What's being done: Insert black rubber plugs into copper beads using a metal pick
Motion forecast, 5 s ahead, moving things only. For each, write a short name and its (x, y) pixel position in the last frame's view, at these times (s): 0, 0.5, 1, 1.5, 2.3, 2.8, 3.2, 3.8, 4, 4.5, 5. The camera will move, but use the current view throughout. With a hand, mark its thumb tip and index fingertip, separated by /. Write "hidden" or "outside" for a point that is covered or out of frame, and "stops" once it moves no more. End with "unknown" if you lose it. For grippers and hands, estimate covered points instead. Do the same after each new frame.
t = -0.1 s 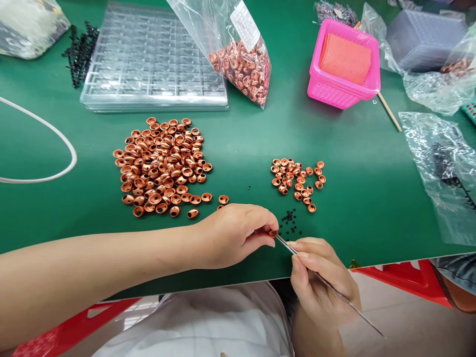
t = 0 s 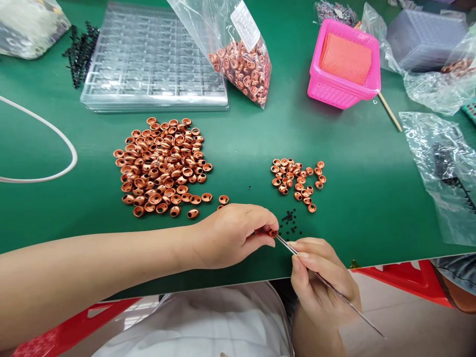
left hand: (273, 237)/(273, 236) (273, 238)/(273, 237) (272, 235)/(273, 236) (274, 234)/(274, 236) (273, 236)/(276, 239) (273, 238)/(283, 236) (274, 237)/(279, 233) stops

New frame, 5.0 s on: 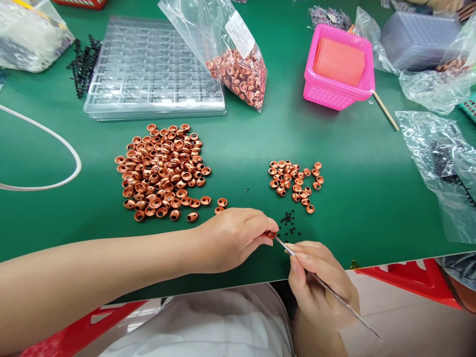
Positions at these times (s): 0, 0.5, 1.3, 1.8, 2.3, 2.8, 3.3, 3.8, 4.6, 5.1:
metal tweezers: (327, 288) (330, 287) (349, 280) (344, 280) (371, 302) (283, 299) (283, 310) (269, 288) (385, 278) (371, 261)
copper bead: (271, 234) (270, 239) (267, 237) (253, 228) (264, 240) (264, 260) (261, 271) (255, 259) hidden hidden
left hand: (273, 235)/(275, 236) (271, 239)/(274, 244) (265, 241)/(271, 241) (251, 231)/(259, 230) (266, 249)/(270, 243) (267, 264)/(272, 267) (263, 275)/(268, 280) (254, 257)/(258, 265) (269, 191)/(273, 186) (262, 213)/(261, 219)
right hand: (294, 260)/(298, 260) (297, 264)/(299, 264) (316, 261)/(327, 264) (309, 262)/(322, 262) (360, 292)/(335, 278) (273, 271)/(262, 265) (278, 288)/(258, 278) (267, 273)/(257, 271) (393, 276)/(359, 251) (387, 264)/(350, 244)

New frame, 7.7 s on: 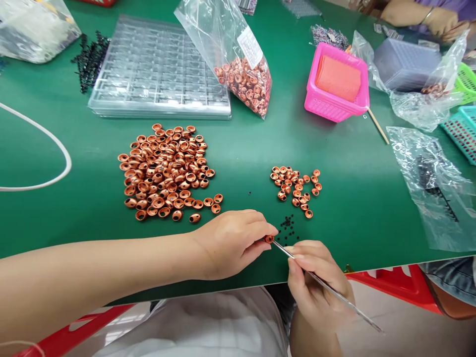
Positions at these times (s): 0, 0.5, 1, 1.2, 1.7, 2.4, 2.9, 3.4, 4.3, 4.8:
metal tweezers: (326, 287) (324, 287) (322, 291) (322, 292) (323, 289) (325, 285) (323, 283) (322, 287) (322, 286) (318, 293)
right hand: (295, 261)/(298, 263) (290, 260)/(291, 261) (289, 261)/(288, 260) (290, 262)/(291, 261) (289, 259)/(290, 259) (289, 259)/(291, 258) (290, 258)/(292, 259) (290, 261)/(289, 260) (290, 260)/(289, 260) (289, 263)/(286, 263)

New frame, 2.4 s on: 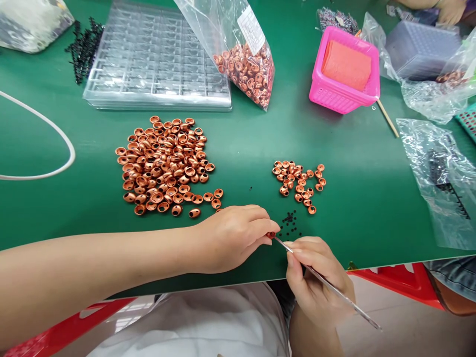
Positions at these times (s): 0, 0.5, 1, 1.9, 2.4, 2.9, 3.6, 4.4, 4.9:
metal tweezers: (328, 283) (326, 281) (325, 285) (325, 284) (321, 291) (319, 288) (350, 278) (334, 283) (332, 283)
right hand: (291, 255)/(293, 255) (292, 255)/(294, 256) (292, 257)/(291, 257) (291, 256)/(291, 257) (291, 260)/(288, 261) (289, 258)/(288, 258) (316, 256)/(326, 260) (298, 257)/(304, 259) (295, 257)/(300, 259)

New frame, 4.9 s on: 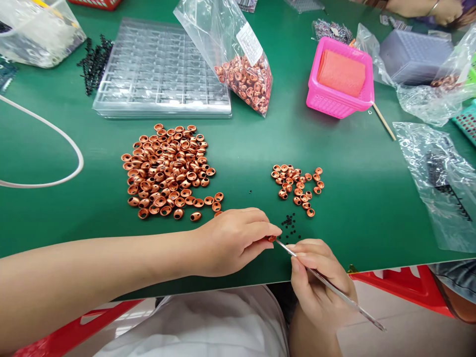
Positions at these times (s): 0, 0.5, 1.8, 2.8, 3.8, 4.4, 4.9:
metal tweezers: (330, 285) (321, 289) (340, 281) (338, 279) (340, 282) (341, 262) (344, 259)
copper bead: (271, 238) (268, 237) hidden (272, 207) (267, 225) stops
left hand: (271, 240)/(282, 237) (269, 237)/(275, 239) (247, 214)/(244, 206) (268, 208)/(270, 208) (202, 252)/(213, 253) (223, 226)/(229, 216) (213, 199)/(210, 182)
right hand: (295, 259)/(299, 261) (289, 260)/(289, 260) (307, 262)/(319, 265) (304, 261)/(315, 264) (304, 260)/(313, 262) (307, 246)/(308, 245) unknown

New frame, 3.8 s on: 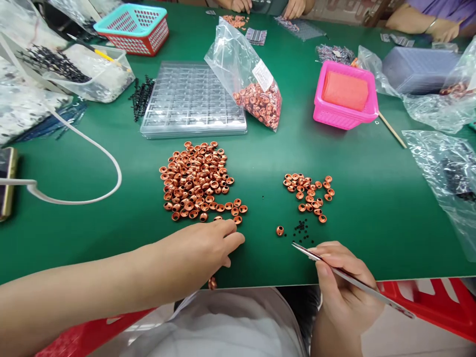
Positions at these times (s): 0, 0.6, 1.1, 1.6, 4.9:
metal tweezers: (353, 281) (353, 263) (356, 260) (360, 258) outside
left hand: (223, 252)/(233, 253) (243, 227)/(247, 219) (234, 203)/(231, 189) (237, 219)/(233, 209) (393, 323)/(418, 329)
right hand: (317, 261)/(326, 261) (319, 247)/(320, 247) unknown

